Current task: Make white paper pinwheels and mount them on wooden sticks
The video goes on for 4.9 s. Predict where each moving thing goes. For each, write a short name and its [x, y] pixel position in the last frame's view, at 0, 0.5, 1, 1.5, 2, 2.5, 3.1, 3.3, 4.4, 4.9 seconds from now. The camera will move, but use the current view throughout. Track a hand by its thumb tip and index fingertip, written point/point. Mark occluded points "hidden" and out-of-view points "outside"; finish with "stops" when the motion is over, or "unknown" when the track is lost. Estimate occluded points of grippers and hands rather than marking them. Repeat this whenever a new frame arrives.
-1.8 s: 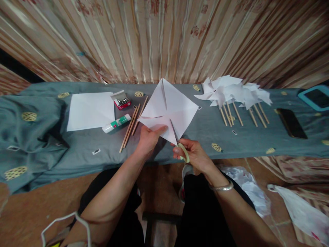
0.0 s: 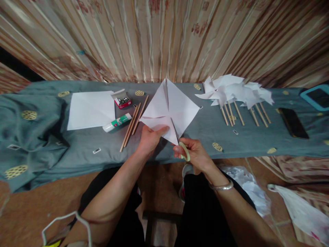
white paper square with diagonal cuts: [170, 113] [169, 113] [164, 119] [180, 123] [177, 126] [161, 102] [167, 103] stops
green-handled scissors: [180, 144] [180, 146] [202, 149] [194, 151] [191, 153] [193, 146] [187, 143] stops
left hand: [170, 126]/[166, 124] [169, 126]/[165, 122] [160, 127]/[158, 122] [162, 120]/[167, 121] [178, 135]/[174, 132] [164, 116]/[159, 111] [168, 118]/[164, 113] [170, 119]/[164, 111] [168, 120]/[164, 116] [168, 120]/[163, 115]
right hand: [170, 149]/[177, 151] [172, 150]/[173, 151] [203, 156]/[194, 156] [189, 160]/[194, 166] [186, 163]/[189, 165] [189, 150]/[183, 150] [181, 147]/[179, 150] [182, 146]/[179, 150] [181, 148]/[179, 150] [180, 149]/[179, 150]

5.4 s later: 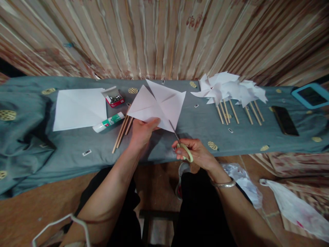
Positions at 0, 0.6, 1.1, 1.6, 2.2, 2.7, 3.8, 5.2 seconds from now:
white paper square with diagonal cuts: [158, 105] [163, 110] [163, 111] [164, 111] [166, 112] [169, 114] [168, 116] [159, 125]
green-handled scissors: [180, 143] [181, 143] [182, 144] [182, 144] [182, 144] [182, 143] [182, 144] [203, 127]
left hand: [161, 119]/[155, 110] [165, 123]/[161, 116] [166, 124]/[163, 113] [166, 125]/[164, 112] [167, 126]/[164, 116] [169, 129]/[164, 123] [169, 131]/[166, 122] [161, 138]/[165, 130]
right hand: [174, 151]/[174, 149] [175, 151]/[174, 148] [174, 151]/[175, 149] [175, 151]/[175, 149] [176, 151]/[176, 148] [175, 151]/[177, 150] [174, 152]/[178, 152] [203, 131]/[210, 127]

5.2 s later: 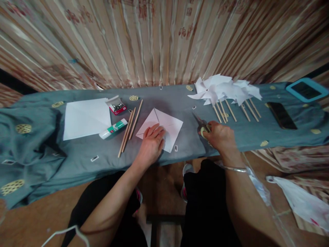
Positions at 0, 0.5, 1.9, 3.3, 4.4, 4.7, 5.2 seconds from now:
green-handled scissors: [203, 127] [207, 122] stops
green and white glue stick: [115, 128] [115, 128] [115, 128] [115, 128] [116, 128] [115, 129] [144, 128]
white glue stick cap: [103, 135] [103, 135] [103, 135] [103, 135] [104, 135] [103, 137] [132, 137]
left hand: [163, 140]/[167, 133] [163, 140]/[166, 132] [164, 141]/[166, 132] [156, 133]/[158, 124] [115, 133]/[113, 124] [109, 136]/[109, 130] [139, 138]/[137, 132]
right hand: [202, 131]/[209, 126] [206, 126]/[209, 123] [157, 116]/[158, 116] [171, 120]/[170, 120] [169, 121]/[167, 121] [170, 122]/[168, 121] [155, 137]/[155, 130]

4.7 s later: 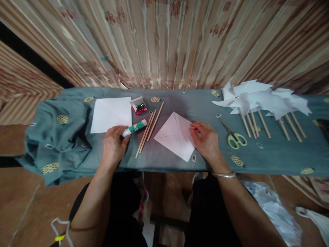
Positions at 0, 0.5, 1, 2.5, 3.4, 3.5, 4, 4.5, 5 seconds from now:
green and white glue stick: [135, 128] [165, 133] [205, 129] [190, 128] [189, 128] stops
white glue stick cap: [124, 134] [153, 140] [166, 138] hidden hidden hidden hidden hidden hidden
left hand: [129, 134]/[129, 128] [160, 143]/[157, 135] [169, 144]/[171, 135] [185, 135]/[182, 131] stops
right hand: [191, 129]/[188, 127] [178, 144]/[177, 136] [200, 130]/[199, 132] [182, 135]/[182, 130] [181, 137]/[185, 121] [184, 136]/[191, 111] [185, 132]/[183, 121] [181, 135]/[183, 128] [181, 133]/[183, 127]

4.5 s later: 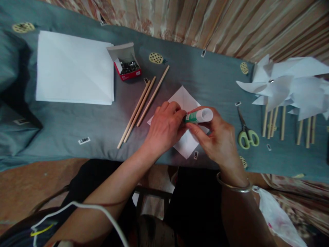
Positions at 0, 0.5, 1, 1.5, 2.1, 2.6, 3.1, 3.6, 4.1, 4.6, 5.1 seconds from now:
green and white glue stick: [197, 117] [198, 113] [198, 112] [198, 111] [198, 114] [197, 114] [222, 108] [216, 111] [208, 119] [193, 127] [113, 105]
white glue stick cap: hidden hidden hidden hidden hidden hidden hidden hidden [179, 117] [171, 126] [93, 110]
right hand: [187, 125]/[191, 115] [188, 123]/[191, 113] [188, 121]/[190, 111] [189, 121]/[191, 111] [188, 124]/[190, 114] [186, 124]/[191, 115] [209, 112]/[214, 109] [213, 115]/[215, 110] [200, 126]/[203, 115] [186, 136]/[190, 123] [205, 151]/[201, 139]

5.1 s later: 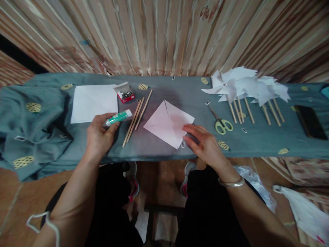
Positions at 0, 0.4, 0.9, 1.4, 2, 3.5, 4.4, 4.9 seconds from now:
white glue stick cap: [106, 123] [105, 124] [103, 127] [101, 129] stops
left hand: [119, 121]/[118, 116] [114, 126]/[114, 122] [127, 131]/[122, 119] [168, 142]/[169, 133] [164, 133]/[165, 134] [165, 131]/[164, 134] stops
right hand: [185, 137]/[181, 130] [183, 146]/[179, 133] [181, 148]/[179, 133] [180, 147]/[178, 133] [177, 145]/[177, 131] [167, 143]/[168, 127] [165, 137]/[167, 125] [181, 118]/[178, 112]

